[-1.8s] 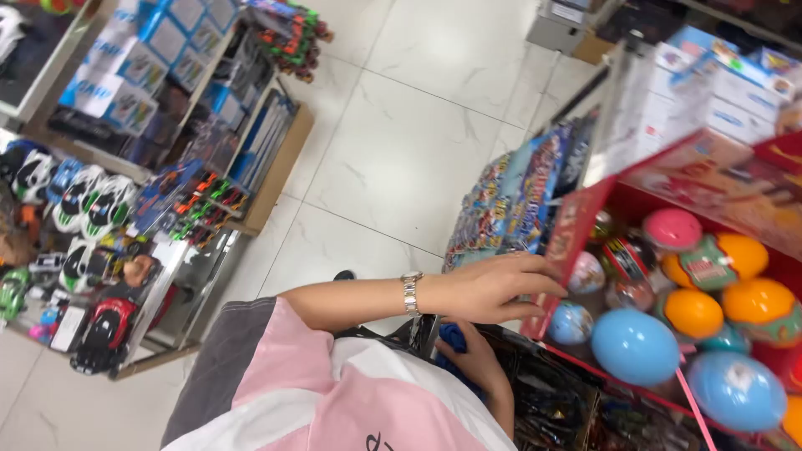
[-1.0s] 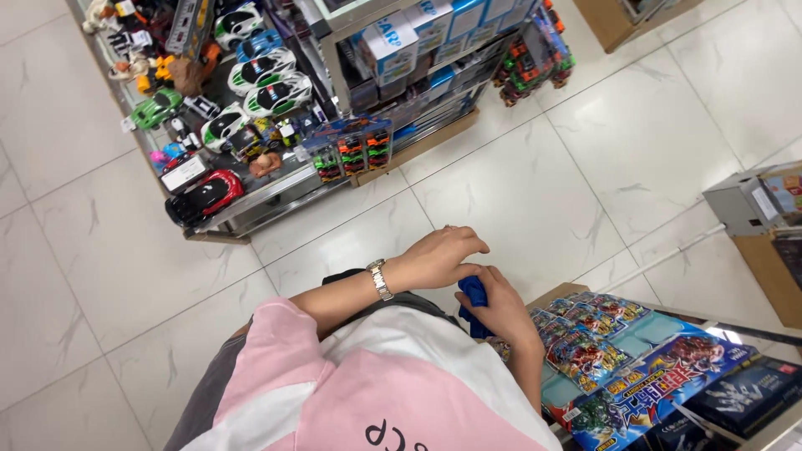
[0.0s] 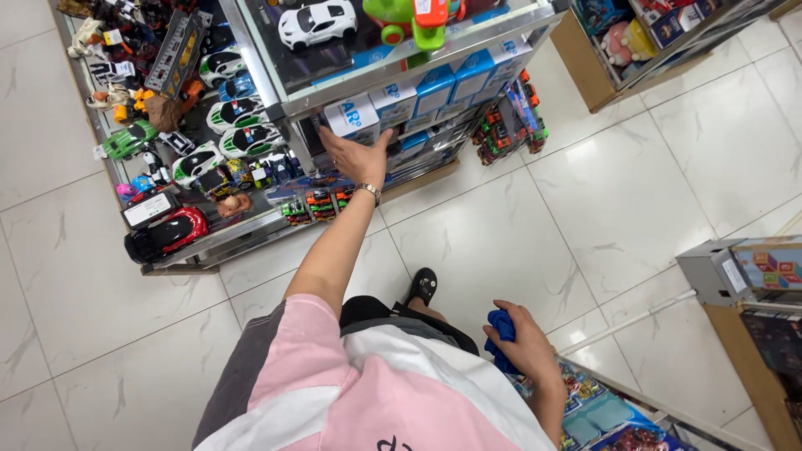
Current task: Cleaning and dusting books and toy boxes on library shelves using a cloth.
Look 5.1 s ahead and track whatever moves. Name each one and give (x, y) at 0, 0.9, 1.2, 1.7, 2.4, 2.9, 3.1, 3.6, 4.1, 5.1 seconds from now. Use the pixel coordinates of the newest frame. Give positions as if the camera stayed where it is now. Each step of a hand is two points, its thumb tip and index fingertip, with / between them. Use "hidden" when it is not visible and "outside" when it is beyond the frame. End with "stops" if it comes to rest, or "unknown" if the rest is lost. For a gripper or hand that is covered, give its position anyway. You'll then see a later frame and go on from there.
blue cleaning cloth: (501, 336) (532, 217) (500, 200) (522, 200) (538, 196) (499, 206) (502, 197) (490, 155) (470, 125) (478, 120)
blue and white CAR box: (353, 121) (445, 208) (479, 222) (481, 194) (502, 193) (373, 178) (347, 151) (323, 97) (318, 85) (318, 85)
left hand: (390, 130)/(318, 126) (453, 251)/(405, 212) (489, 256)/(463, 200) (491, 239)/(454, 190) (496, 233)/(456, 190) (402, 197)/(348, 198) (379, 166)/(327, 172) (363, 119)/(304, 119) (294, 21)/outside outside
right hand: (486, 329)/(497, 302) (510, 221)/(526, 176) (479, 217)/(477, 178) (507, 206)/(508, 180) (519, 179)/(496, 177) (505, 187)/(483, 186) (511, 177)/(490, 175) (504, 139)/(478, 133) (485, 108)/(463, 99) (493, 108)/(473, 100)

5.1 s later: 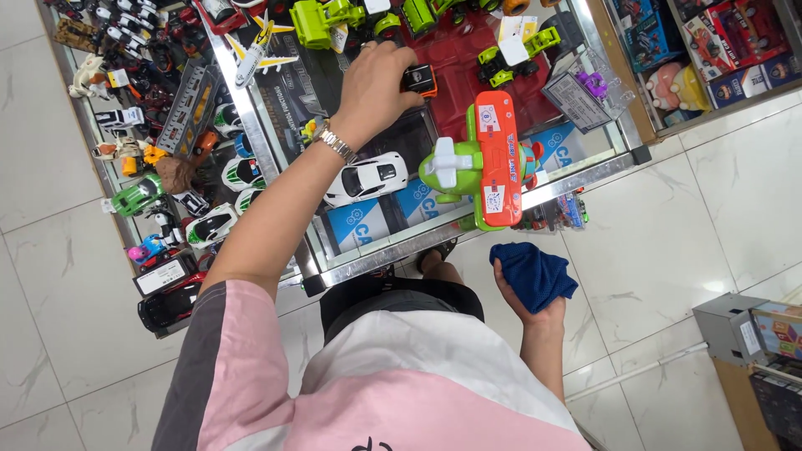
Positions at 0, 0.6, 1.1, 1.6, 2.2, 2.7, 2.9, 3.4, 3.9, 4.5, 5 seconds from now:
blue cleaning cloth: (534, 273) (550, 253) (541, 250) (543, 249) (543, 246) (544, 248) (541, 249) (537, 248) (535, 251) (534, 253) (540, 261)
small orange and black toy truck: (420, 81) (451, 74) (439, 81) stops
small yellow-green toy vehicle: (311, 130) (311, 130) (321, 132) (381, 100) (394, 100) stops
white and yellow toy airliner: (254, 53) (254, 53) (254, 53) (254, 53) (254, 53) (260, 69) (288, 114) (322, 118) stops
white toy sports car: (367, 178) (367, 178) (367, 178) (367, 178) (367, 178) (367, 178) (367, 178) (367, 178) (375, 178) (369, 196) (350, 207)
left hand: (418, 102)/(412, 68) (454, 98)/(442, 58) (318, 159)/(314, 106) (377, 122)/(374, 89) (312, 77)/(281, 40) (257, 96)/(238, 87) (265, 138)/(251, 121) (312, 146)/(302, 128) (380, 215)/(373, 156) (388, 227)/(364, 167) (463, 207)/(453, 155)
right hand: (552, 261)/(530, 249) (569, 241)/(544, 227) (558, 235)/(534, 221) (558, 234)/(536, 218) (560, 234)/(539, 220) (559, 231)/(538, 219) (556, 233)/(533, 221) (553, 231)/(527, 218) (553, 239)/(527, 225) (555, 243)/(530, 227) (561, 254)/(538, 238)

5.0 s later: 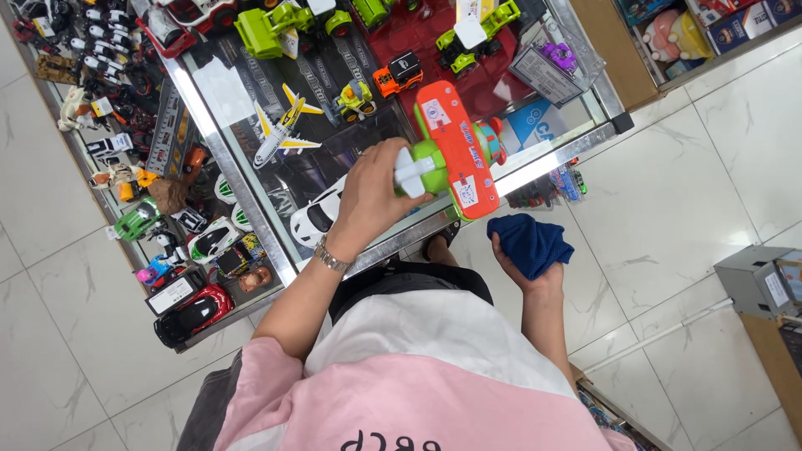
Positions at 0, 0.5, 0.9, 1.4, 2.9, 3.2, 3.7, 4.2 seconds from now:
blue cleaning cloth: (530, 243) (598, 217) (594, 111) (585, 73) (527, 26) (521, 34) (527, 50) (556, 45)
green toy biplane with red wing: (449, 153) (429, 159) (433, 159) (432, 157) (438, 155) (439, 155) stops
clear box with purple toy: (553, 65) (553, 65) (553, 65) (545, 55) (528, 128) stops
left hand: (432, 203)/(413, 152) (413, 202)/(384, 147) (414, 204)/(393, 148) (414, 205)/(393, 147) (414, 202)/(383, 138) (415, 204)/(385, 138) (415, 204)/(385, 137) (418, 208)/(371, 134)
right hand: (551, 234)/(525, 220) (594, 201)/(604, 196) (556, 114)/(605, 42) (566, 76)/(576, 28) (518, 31)/outside (514, 34)/outside (516, 53)/(505, 11) (541, 45)/outside

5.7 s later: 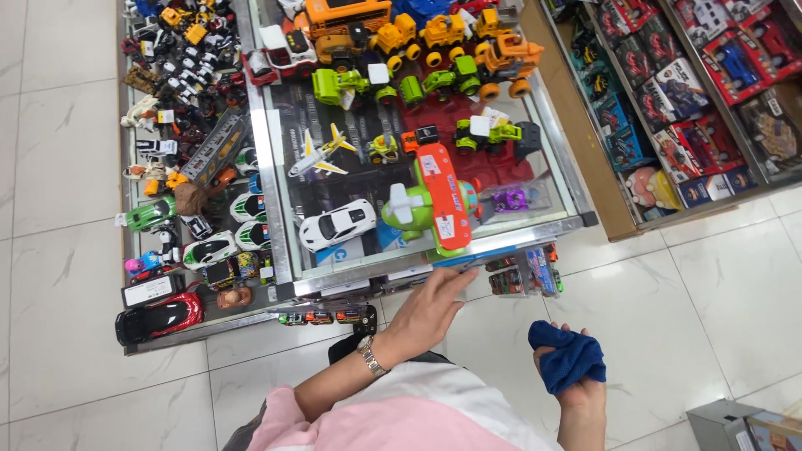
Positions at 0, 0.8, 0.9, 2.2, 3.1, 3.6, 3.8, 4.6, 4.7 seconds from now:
blue cleaning cloth: (568, 356) outside outside (747, 444) outside outside outside outside outside
left hand: (462, 307)/(470, 274) (554, 407)/(585, 406) (566, 421)/(588, 422) (702, 366)/(715, 366) outside outside outside outside outside
right hand: (589, 334)/(572, 326) (662, 441)/(642, 430) outside/(642, 441) (783, 439)/(764, 422) outside outside outside outside outside

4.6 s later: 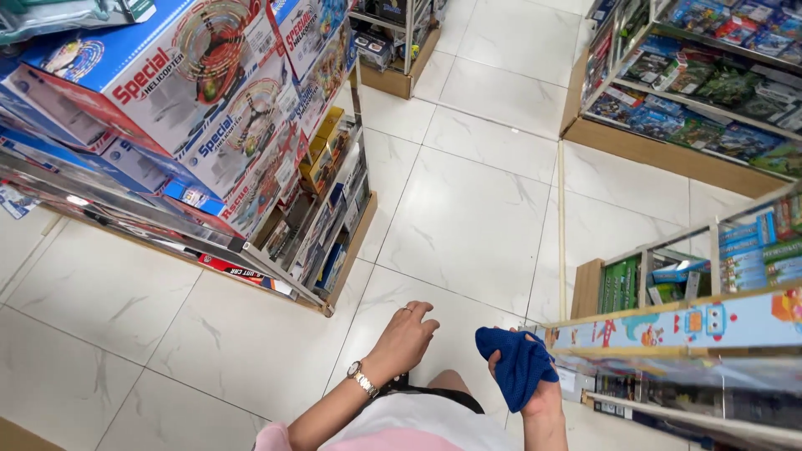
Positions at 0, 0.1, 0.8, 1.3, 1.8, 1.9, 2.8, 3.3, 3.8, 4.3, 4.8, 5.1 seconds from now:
blue cleaning cloth: (516, 362) (518, 345) (576, 168) (565, 88) (518, 8) outside outside outside outside outside outside outside
left hand: (427, 336)/(434, 328) (429, 323)/(436, 315) (498, 170)/(500, 167) (527, 110)/(518, 103) outside/(512, 4) outside outside outside outside outside outside outside
right hand: (531, 338)/(516, 331) (529, 321)/(516, 317) (586, 148)/(574, 150) (581, 76)/(561, 73) (528, 2)/outside (527, 2)/(521, 6) outside outside outside outside outside outside

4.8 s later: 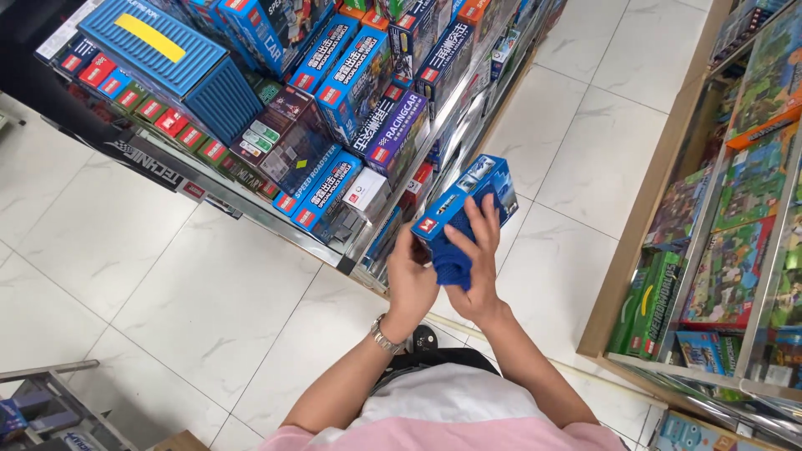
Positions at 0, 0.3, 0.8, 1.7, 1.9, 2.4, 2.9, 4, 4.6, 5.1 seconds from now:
blue cleaning cloth: (452, 257) (474, 228) (530, 230) (402, 201) (378, 172) (369, 167) (376, 170) (445, 5) outside outside
slim blue building-brick box: (466, 203) (464, 241) (414, 183) (374, 85) stops
dark red toy box with stickers: (281, 135) (281, 135) (281, 135) (281, 135) (281, 135) (288, 147) (281, 146) (277, 155) stops
green Speed Roadster box: hidden hidden hidden hidden hidden (371, 6) (371, 6) outside outside outside
left hand: (449, 251)/(431, 225) (459, 270)/(443, 241) (401, 226)/(376, 198) (285, 184)/(202, 184) (291, 178)/(218, 166) (289, 179)/(231, 163) (282, 182)/(222, 165) (295, 192)/(244, 191) (375, 171)/(341, 168) (400, 161)/(371, 154)
right hand: (440, 260)/(450, 224) (461, 237)/(466, 205) (547, 203)/(535, 201) (394, 183)/(413, 137) (358, 160)/(390, 106) (352, 149)/(373, 98) (359, 151)/(387, 106) (411, 6)/outside outside outside

